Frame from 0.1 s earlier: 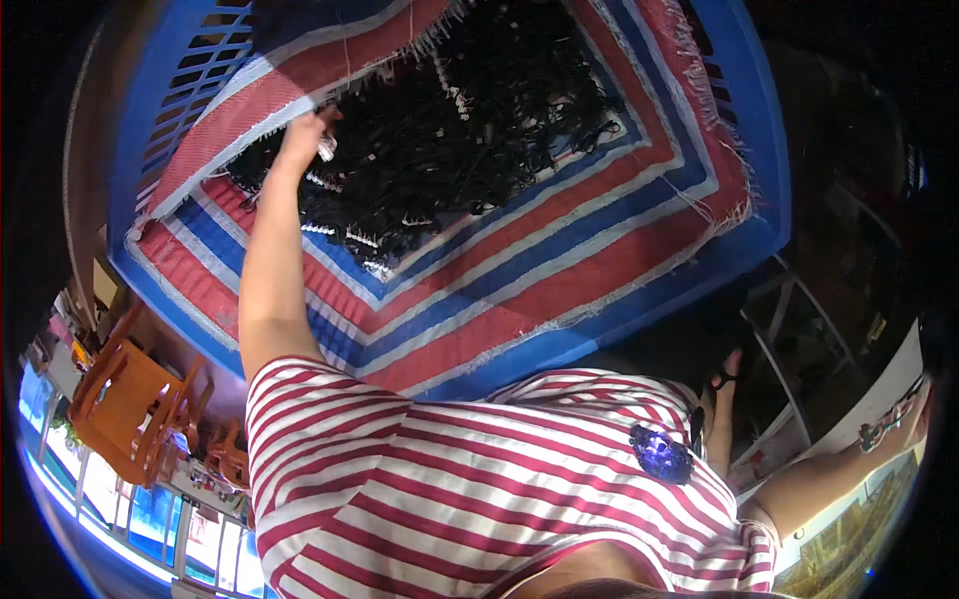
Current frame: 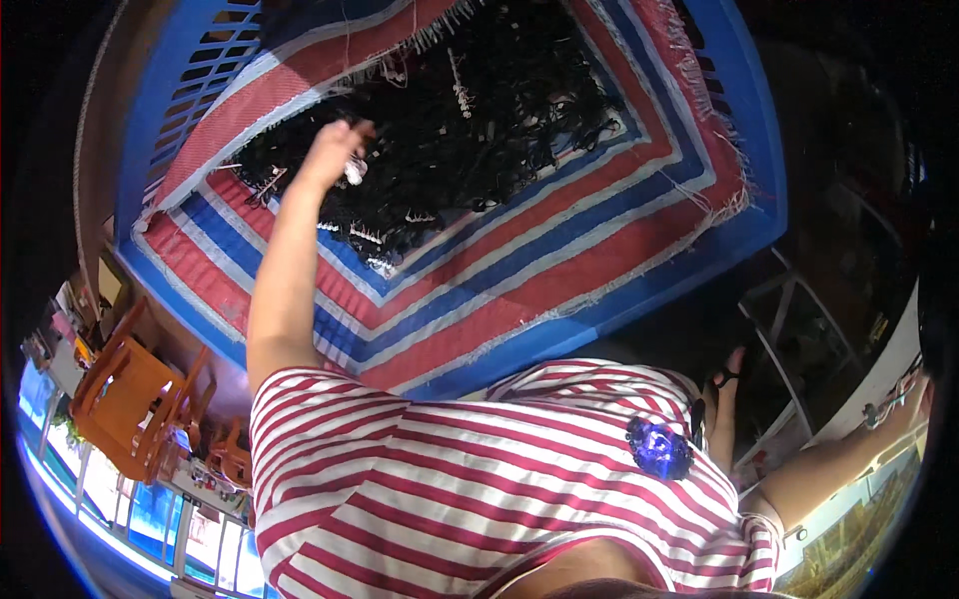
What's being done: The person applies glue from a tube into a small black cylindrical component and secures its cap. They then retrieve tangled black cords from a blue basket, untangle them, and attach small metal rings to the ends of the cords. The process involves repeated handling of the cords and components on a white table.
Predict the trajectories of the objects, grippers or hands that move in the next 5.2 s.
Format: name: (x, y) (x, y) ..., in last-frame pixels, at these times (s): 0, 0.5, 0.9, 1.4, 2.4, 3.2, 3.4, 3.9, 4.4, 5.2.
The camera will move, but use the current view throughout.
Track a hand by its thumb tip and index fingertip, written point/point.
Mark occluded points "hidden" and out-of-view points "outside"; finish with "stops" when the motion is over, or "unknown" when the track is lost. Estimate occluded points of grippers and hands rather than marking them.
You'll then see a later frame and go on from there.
tangled bundle of black cords with metal terminals: (360, 147) (426, 194) (470, 205) (532, 205) (600, 275) (525, 263) (519, 263) (484, 260) (478, 267) (494, 235)
left hand: (366, 131)/(364, 144) (431, 175)/(433, 188) (483, 202)/(473, 215) (489, 212)/(479, 217) (445, 138)/(439, 165) (505, 154)/(514, 164) (484, 152)/(522, 173) (477, 210)/(507, 234) (489, 260)/(499, 272) (515, 247)/(515, 260)

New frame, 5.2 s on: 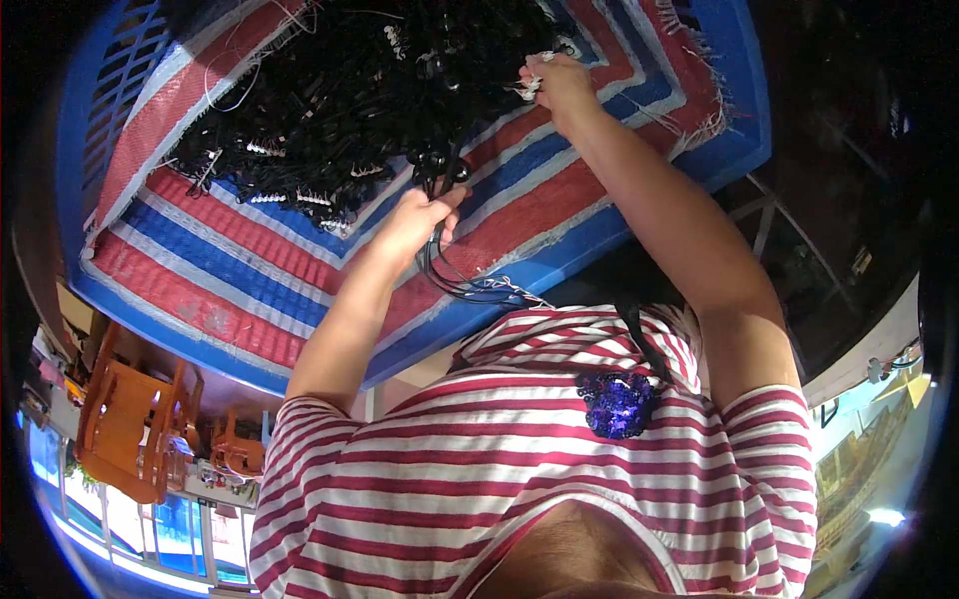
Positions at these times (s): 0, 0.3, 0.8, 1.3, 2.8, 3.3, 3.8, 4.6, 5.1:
tangled bundle of black cords with metal terminals: (441, 180) (468, 144) (530, 101) (524, 64) (373, 131) (283, 336) hidden hidden hidden
left hand: (464, 189)/(466, 204) (464, 116)/(479, 131) (505, 79)/(530, 97) (475, 41)/(533, 53) (349, 301)/(348, 253) outside unknown
right hand: (527, 57)/(527, 60) (540, 62)/(542, 65) (599, 42)/(595, 44) (530, 101)/(534, 94) (580, 108)/(579, 97) (503, 94)/(470, 124) (505, 136)/(456, 169) unknown

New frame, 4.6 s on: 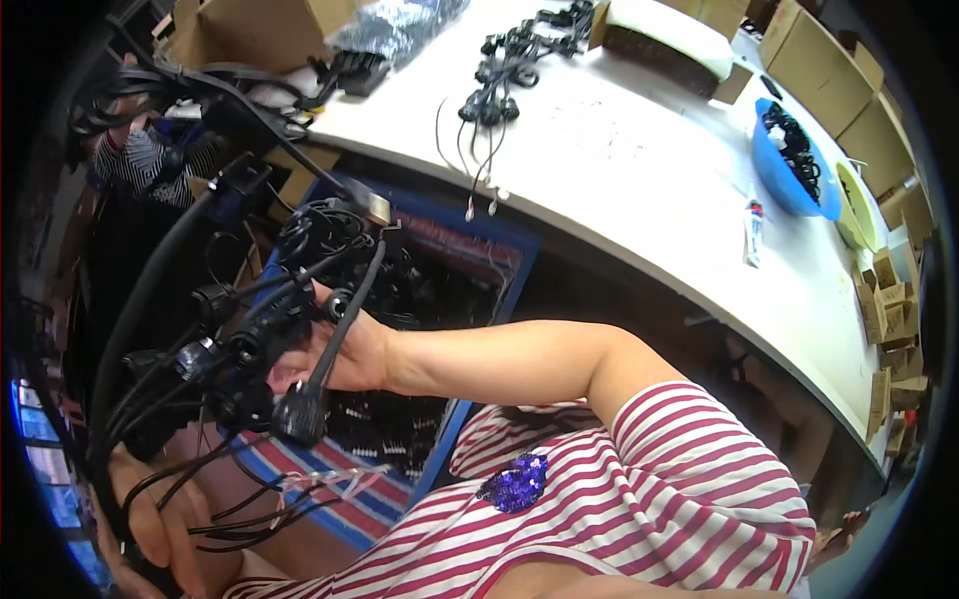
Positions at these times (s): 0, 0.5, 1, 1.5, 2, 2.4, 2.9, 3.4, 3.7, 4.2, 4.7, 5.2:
tangled bundle of black cords with metal terminals: (247, 322) outside (470, 56) (427, 80) (438, 62) (448, 47) (448, 76) (442, 89) (457, 77) (460, 88) (464, 69) (472, 67)
right hand: (317, 261)/(255, 304) outside (547, 46)/(555, 48) (712, 501)/(669, 495) (477, 139)/(489, 109) (438, 63)/(430, 81) (532, 127)/(532, 106) (465, 129)/(462, 114) (482, 105)/(483, 111) (491, 98)/(495, 112) (484, 112)/(478, 120) (493, 108)/(492, 114)

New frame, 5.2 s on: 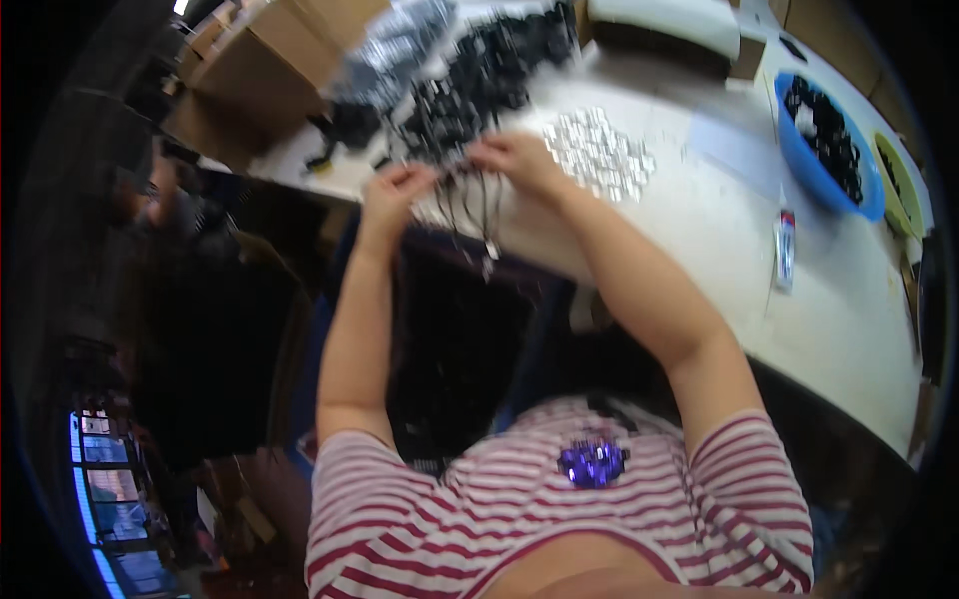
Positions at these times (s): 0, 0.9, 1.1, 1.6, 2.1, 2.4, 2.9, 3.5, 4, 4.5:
tangled bundle of black cords with metal terminals: (442, 117) (435, 135) (437, 138) (436, 138) (438, 135) (436, 136) stops
left hand: (428, 179)/(429, 176) (434, 177)/(434, 173) (435, 178)/(435, 172) (445, 179)/(446, 173) (451, 173)/(452, 168) (447, 173)/(449, 167) (442, 186)/(441, 179) (434, 181)/(431, 175) stops

